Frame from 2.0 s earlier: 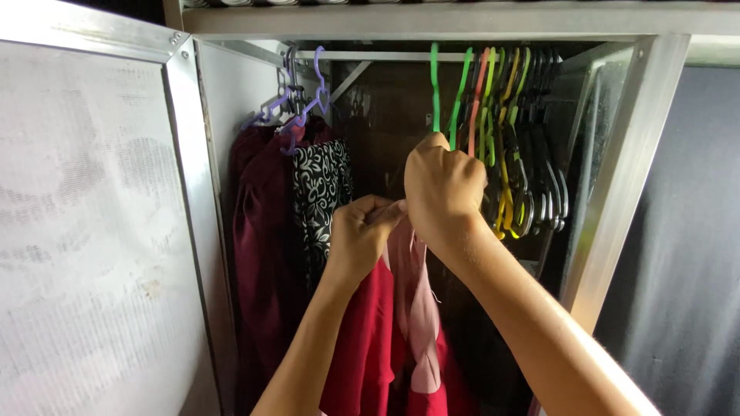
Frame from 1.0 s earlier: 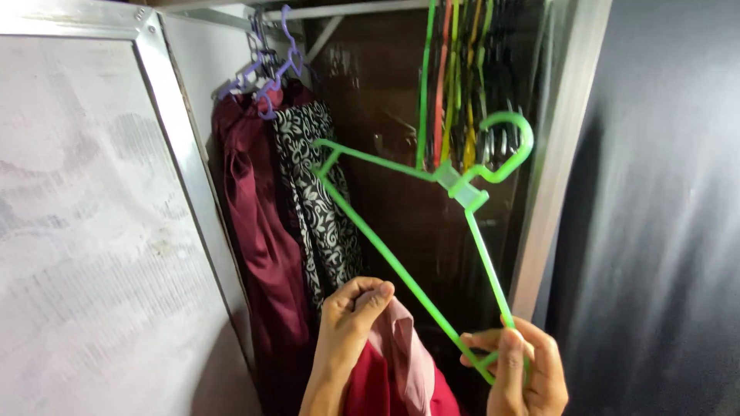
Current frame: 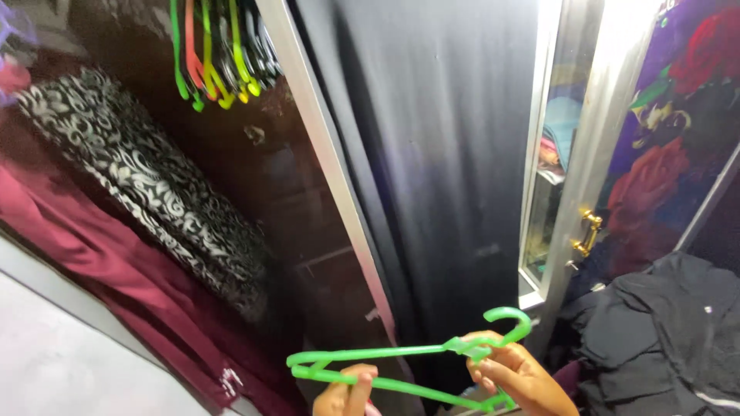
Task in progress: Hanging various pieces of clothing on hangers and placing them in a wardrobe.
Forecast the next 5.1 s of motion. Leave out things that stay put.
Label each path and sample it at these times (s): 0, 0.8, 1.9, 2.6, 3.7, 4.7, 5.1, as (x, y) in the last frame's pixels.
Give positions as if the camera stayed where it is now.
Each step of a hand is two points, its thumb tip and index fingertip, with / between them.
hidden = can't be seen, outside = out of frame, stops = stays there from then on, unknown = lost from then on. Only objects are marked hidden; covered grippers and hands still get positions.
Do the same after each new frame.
green plastic hanger: (445, 352) (588, 269) (543, 270) (567, 277) (610, 233) (524, 320) (523, 333)
red dress with pink collar: (370, 410) (525, 389) (567, 381) (593, 393) (580, 415) outside (547, 411)
left hand: (374, 388)/(375, 370) (500, 329)/(487, 331) (488, 330)/(481, 330) (505, 362)/(493, 347) (495, 337)/(495, 338) (427, 355)/(432, 341) (400, 357)/(398, 349)
right hand: (481, 363)/(464, 348) (624, 279)/(607, 274) (583, 275)/(567, 266) (609, 286)/(593, 282) (637, 254)/(617, 258) (561, 308)/(543, 323) (554, 324)/(540, 327)

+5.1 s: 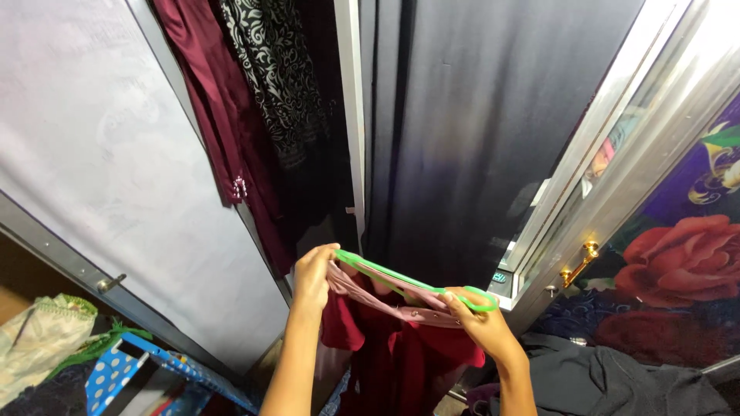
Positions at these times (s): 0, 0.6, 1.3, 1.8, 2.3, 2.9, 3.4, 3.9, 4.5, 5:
green plastic hanger: (422, 285) (419, 279) (426, 245) (425, 241) (427, 244) (427, 250) (428, 256) (435, 262) (416, 267) (417, 270)
red dress with pink collar: (399, 347) (422, 365) (420, 347) (417, 349) (427, 356) (427, 359) (423, 362) (417, 355) stops
left hand: (332, 246)/(336, 241) (377, 266)/(373, 254) (391, 263)/(393, 256) (379, 256)/(380, 253) (384, 284)/(411, 278) (407, 313)/(412, 288) (414, 297)/(415, 290) (413, 295)/(413, 288) (437, 298)/(437, 296) (435, 297)/(437, 293)
right hand: (448, 293)/(441, 293) (416, 279)/(423, 288) (431, 247)/(429, 254) (464, 300)/(452, 284) (452, 289)/(448, 285) (456, 290)/(452, 287) (457, 319)/(440, 290) (458, 294)/(450, 300) (442, 306)/(434, 303) (442, 309)/(436, 306)

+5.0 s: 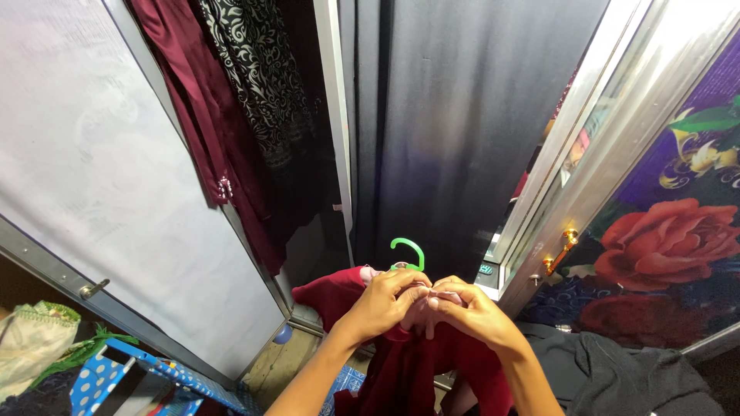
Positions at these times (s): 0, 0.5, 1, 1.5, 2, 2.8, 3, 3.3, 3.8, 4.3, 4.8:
green plastic hanger: (407, 265) (406, 269) (411, 267) (425, 270) (428, 257) (395, 188) (399, 171) (408, 170) (432, 153) (390, 190) (393, 172)
red dress with pink collar: (410, 352) (415, 358) (410, 356) (425, 354) (426, 340) (404, 314) (406, 305) (403, 303) (410, 308) (397, 309) (406, 321)
left hand: (425, 291)/(428, 287) (422, 299)/(424, 292) (424, 295)/(424, 286) (398, 282)/(391, 260) (367, 255)/(374, 250) (333, 215)/(337, 205) (339, 201)/(338, 193) (343, 199)/(341, 186) (316, 213)/(315, 183) (286, 205)/(294, 194) (329, 212)/(328, 202)
right hand: (433, 303)/(427, 300) (436, 306)/(427, 305) (441, 301)/(431, 299) (447, 290)/(435, 279) (457, 276)/(452, 270) (514, 246)/(505, 229) (513, 246)/(515, 229) (523, 227)/(546, 198) (508, 199)/(511, 181) (482, 228)/(470, 210) (493, 212)/(484, 194)

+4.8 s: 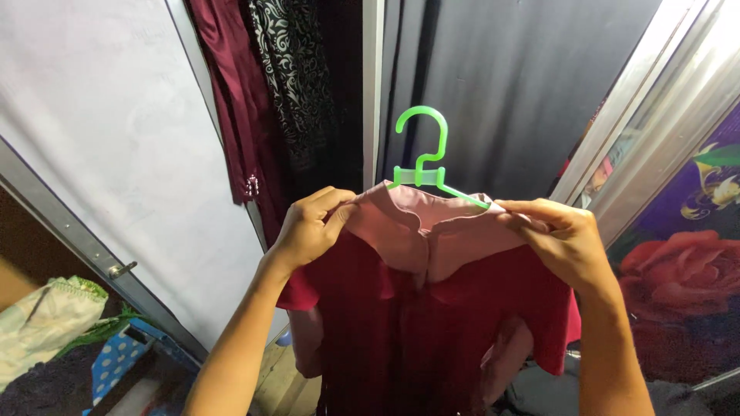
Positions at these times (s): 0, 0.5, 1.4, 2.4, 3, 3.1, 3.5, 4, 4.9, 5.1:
green plastic hanger: (419, 177) (386, 174) (254, 62) outside outside outside outside outside hidden hidden
red dress with pink collar: (422, 318) (388, 306) (241, 161) (137, 11) outside outside outside outside (218, 47) (218, 47)
left hand: (356, 210)/(356, 202) (323, 203)/(322, 193) (267, 93)/(267, 78) (171, 17)/outside outside outside outside outside (220, 76)/(214, 60) (225, 100)/(219, 83)
right hand: (508, 221)/(500, 204) (461, 215)/(462, 194) (311, 112)/(306, 131) outside outside outside outside outside (289, 99)/(285, 113) (286, 114)/(301, 112)

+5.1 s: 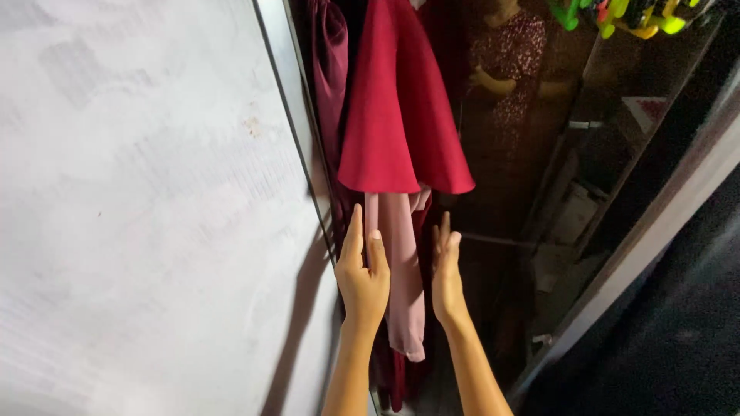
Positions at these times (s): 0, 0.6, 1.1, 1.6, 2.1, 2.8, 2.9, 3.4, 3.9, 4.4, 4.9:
left hand: (375, 231)/(359, 206) (418, 324)/(396, 293) outside/(566, 378) outside outside outside outside outside outside outside unknown
right hand: (457, 233)/(446, 211) (529, 330)/(509, 294) outside/(691, 384) outside outside outside outside outside outside outside outside

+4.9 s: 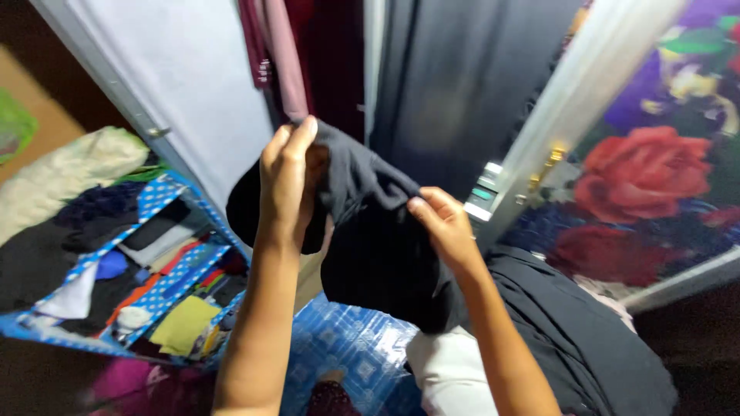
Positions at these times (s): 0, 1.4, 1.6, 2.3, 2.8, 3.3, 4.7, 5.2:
black hoodie with printed graphic: (370, 237) (370, 190) (375, 199) (367, 226) (344, 212) (339, 261) (302, 202) (312, 210)
left hand: (310, 121)/(315, 134) (332, 88)/(333, 93) (353, 99)/(354, 105) (321, 175)/(328, 175) (291, 142)/(294, 143) (314, 209)/(321, 200) (211, 139)/(221, 148) (225, 139)/(233, 147)
right hand: (415, 203)/(409, 197) (390, 155)/(389, 159) (419, 154)/(411, 152) (421, 160)/(413, 149) (364, 191)/(366, 188) (291, 233)/(292, 220) (367, 193)/(362, 192) (360, 177)/(370, 163)

